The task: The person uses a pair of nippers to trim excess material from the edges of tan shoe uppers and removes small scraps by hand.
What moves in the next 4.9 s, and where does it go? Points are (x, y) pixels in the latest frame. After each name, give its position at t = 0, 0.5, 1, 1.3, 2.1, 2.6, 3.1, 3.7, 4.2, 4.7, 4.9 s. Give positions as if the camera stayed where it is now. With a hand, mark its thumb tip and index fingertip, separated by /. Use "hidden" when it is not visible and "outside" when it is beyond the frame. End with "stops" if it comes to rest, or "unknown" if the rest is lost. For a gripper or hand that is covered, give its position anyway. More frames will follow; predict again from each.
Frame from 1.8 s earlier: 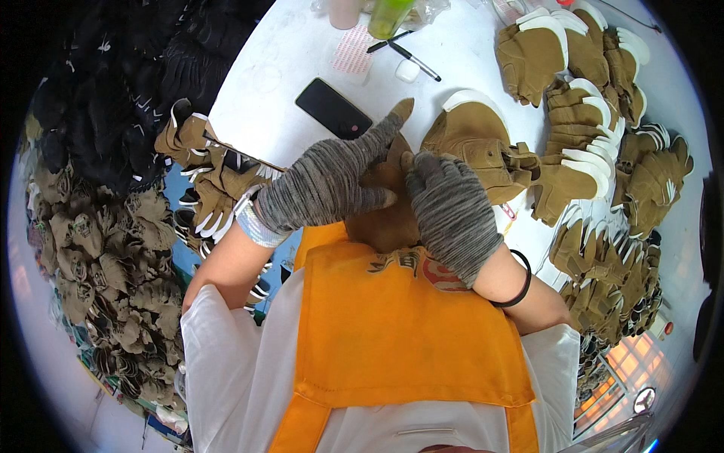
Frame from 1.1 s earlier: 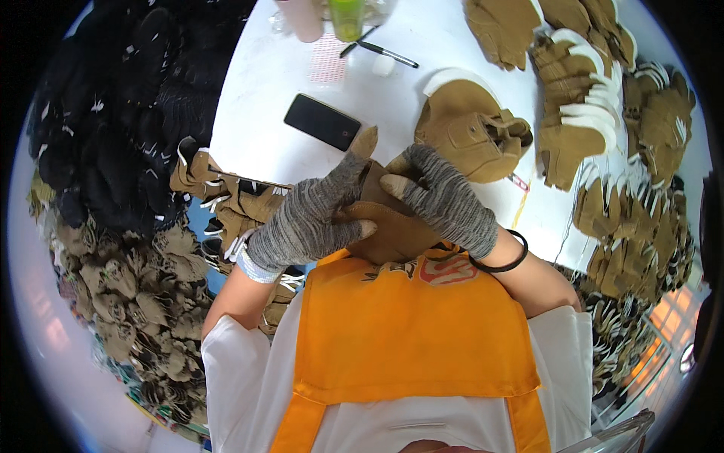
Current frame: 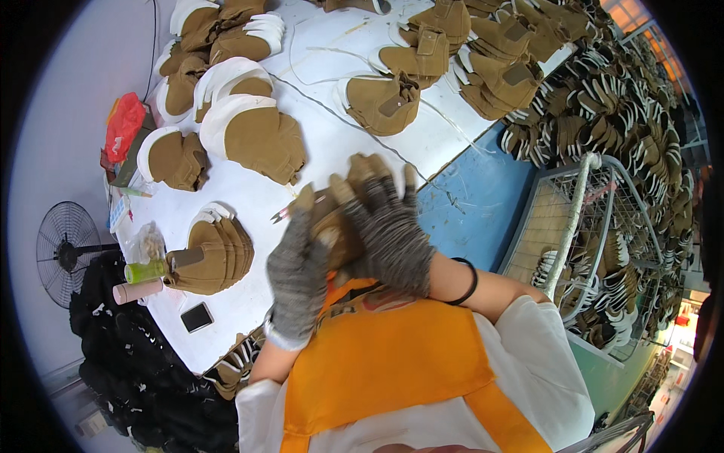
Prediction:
tan shoe upper with white toe edge: (339, 232) (415, 105) (347, 132) (317, 136) (349, 145) (386, 128) (374, 160) (486, 133) (596, 119) (586, 87) (588, 73)
left hand: (331, 233)/(307, 191) (432, 217)/(462, 173) (268, 158)/(294, 135) (259, 162)/(273, 138) (297, 155)/(309, 138) (323, 128)/(334, 105) (324, 164)/(351, 155) (503, 180)/(495, 164) (516, 195)/(502, 170) (493, 204)/(486, 194) (484, 204)/(477, 196)
right hand: (341, 277)/(337, 178) (419, 163)/(449, 124) (410, 189)/(422, 149) (379, 193)/(394, 136) (399, 203)/(385, 195) (427, 203)/(437, 170) (452, 163)/(408, 155) (530, 170)/(528, 138) (618, 150)/(598, 140) (568, 130)/(581, 113) (572, 114)/(575, 98)

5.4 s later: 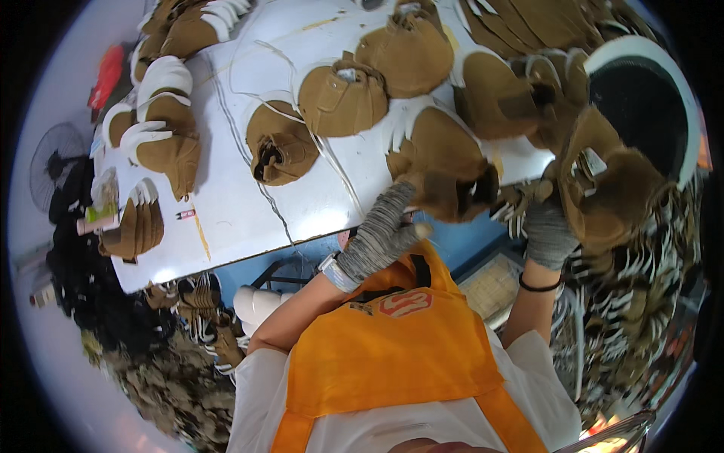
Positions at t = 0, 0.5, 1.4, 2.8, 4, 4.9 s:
tan shoe upper with white toe edge: (624, 147) (581, 65) (648, 137) (614, 133) (596, 103) (610, 122)
tall stack of tan shoe uppers: (407, 54) (407, 54) (407, 54) (420, 47) stops
left hand: (428, 233)/(404, 183) (378, 140)/(360, 112) (428, 63)/(397, 5) (429, 57)/(406, 26) (485, 149)/(481, 126) (467, 139)/(472, 131)
right hand: (539, 180)/(559, 171) (532, 128)/(554, 99) (574, 157)/(594, 145) (576, 165)/(590, 167) (626, 159)/(595, 122) (624, 167)/(621, 161)

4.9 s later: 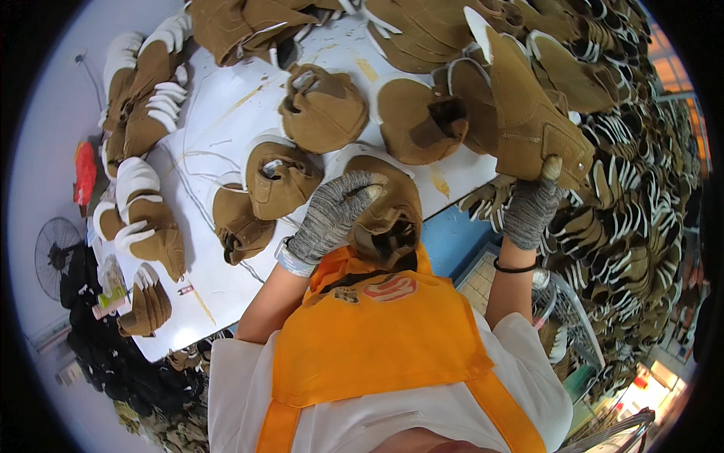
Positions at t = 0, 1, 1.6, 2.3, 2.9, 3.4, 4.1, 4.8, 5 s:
tan shoe upper with white toe edge: (532, 113) hidden (227, 132) (184, 231) (178, 195) (177, 163) hidden hidden hidden
tall stack of tan shoe uppers: (324, 109) (313, 112) (309, 113) (305, 114) (334, 58) (338, 80) (320, 44) (310, 105) (283, 121)
left hand: (372, 196)/(378, 185) (351, 181)/(352, 177) (194, 168)/(222, 123) (176, 261)/(186, 231) (172, 220)/(180, 196) (176, 174)/(176, 148) (269, 86)/(306, 79) (304, 161)/(292, 130) (286, 180)/(276, 138)

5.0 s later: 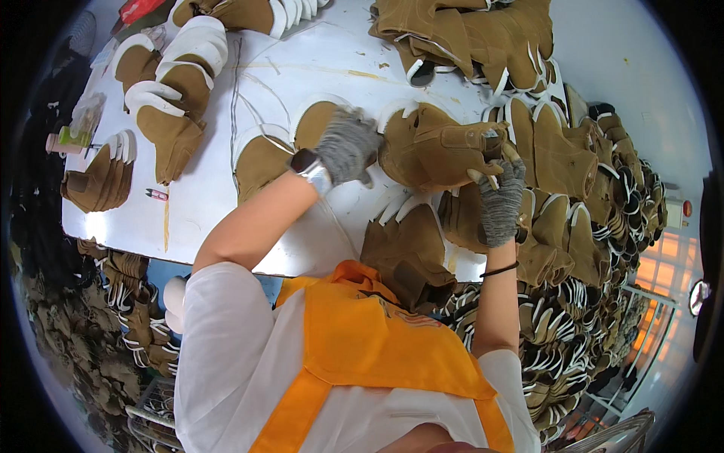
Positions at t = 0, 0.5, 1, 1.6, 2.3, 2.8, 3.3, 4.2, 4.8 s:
tall stack of tan shoe uppers: (424, 147) (389, 136) stops
tan shoe upper with white toe edge: (458, 153) (539, 129) (356, 193) (233, 273) (221, 280) (205, 252) (143, 169) (127, 174) (127, 174)
left hand: (363, 183)/(379, 139) (347, 175)/(372, 147) (354, 344)/(366, 276) (202, 382)/(202, 349) (131, 350)/(147, 332) (124, 341)/(131, 314) (51, 251)/(61, 229) (80, 182)/(86, 175) (72, 166)/(84, 162)
right hand: (473, 172)/(494, 151) (587, 220)/(585, 196) (420, 312)/(441, 277) (254, 382)/(245, 351) (203, 385)/(206, 351) (176, 361)/(179, 329) (91, 269)/(90, 238) (78, 176)/(86, 175) (85, 169)/(93, 171)

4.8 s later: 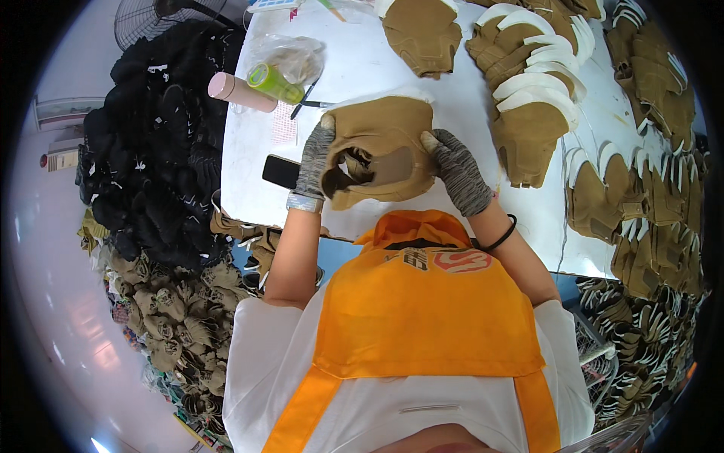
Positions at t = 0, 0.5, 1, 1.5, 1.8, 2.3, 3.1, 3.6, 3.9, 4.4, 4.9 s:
tan shoe upper with white toe edge: (379, 147) (384, 148) (390, 147) (394, 154) (393, 163) stops
stack of tan uppers with white edges: hidden (384, 157) (390, 154) (393, 159) (393, 169) stops
tan shoe upper with white toe edge: (421, 34) (421, 34) (421, 34) (417, 25) (405, 41) (452, 4) (363, 17) (377, 61) (390, 77) (366, 70) (363, 75)
left hand: (328, 122)/(346, 120) (324, 135)/(342, 131) (393, 178)/(390, 144) (373, 178)/(366, 132) (333, 70)/(338, 72) (378, 63)/(382, 60) (379, 116)/(376, 77) (349, 97)/(375, 73) (357, 106)/(382, 79) (343, 121)/(363, 84) (309, 142)/(379, 89)
right hand: (423, 138)/(417, 143) (422, 157)/(423, 157) (426, 160)/(428, 161) (446, 63)/(437, 45) (465, 57)/(457, 42) (528, 62)/(530, 38) (512, 91)/(515, 57) (515, 137)/(514, 95) (551, 123)/(522, 111) (542, 137)/(545, 126) (447, 163)/(490, 132)

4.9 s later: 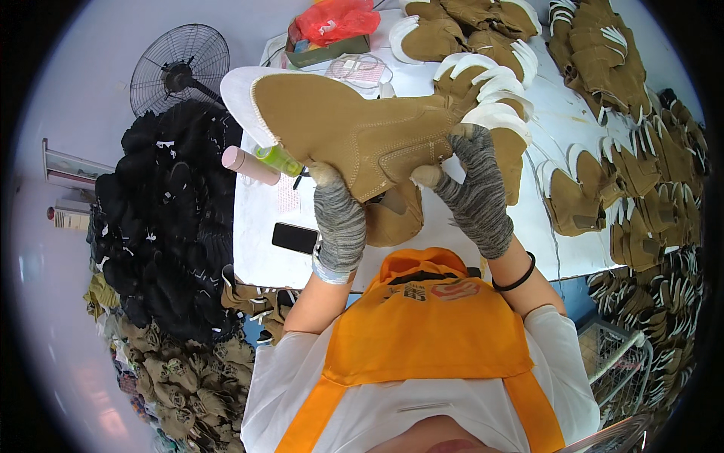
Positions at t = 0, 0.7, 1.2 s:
tan shoe upper with white toe edge: (345, 130) (361, 127) (355, 122)
left hand: (315, 170)/(357, 140) (321, 155)/(354, 135) (307, 152)/(332, 134)
right hand: (411, 180)/(439, 152) (433, 175)/(456, 147) (451, 149)/(424, 154)

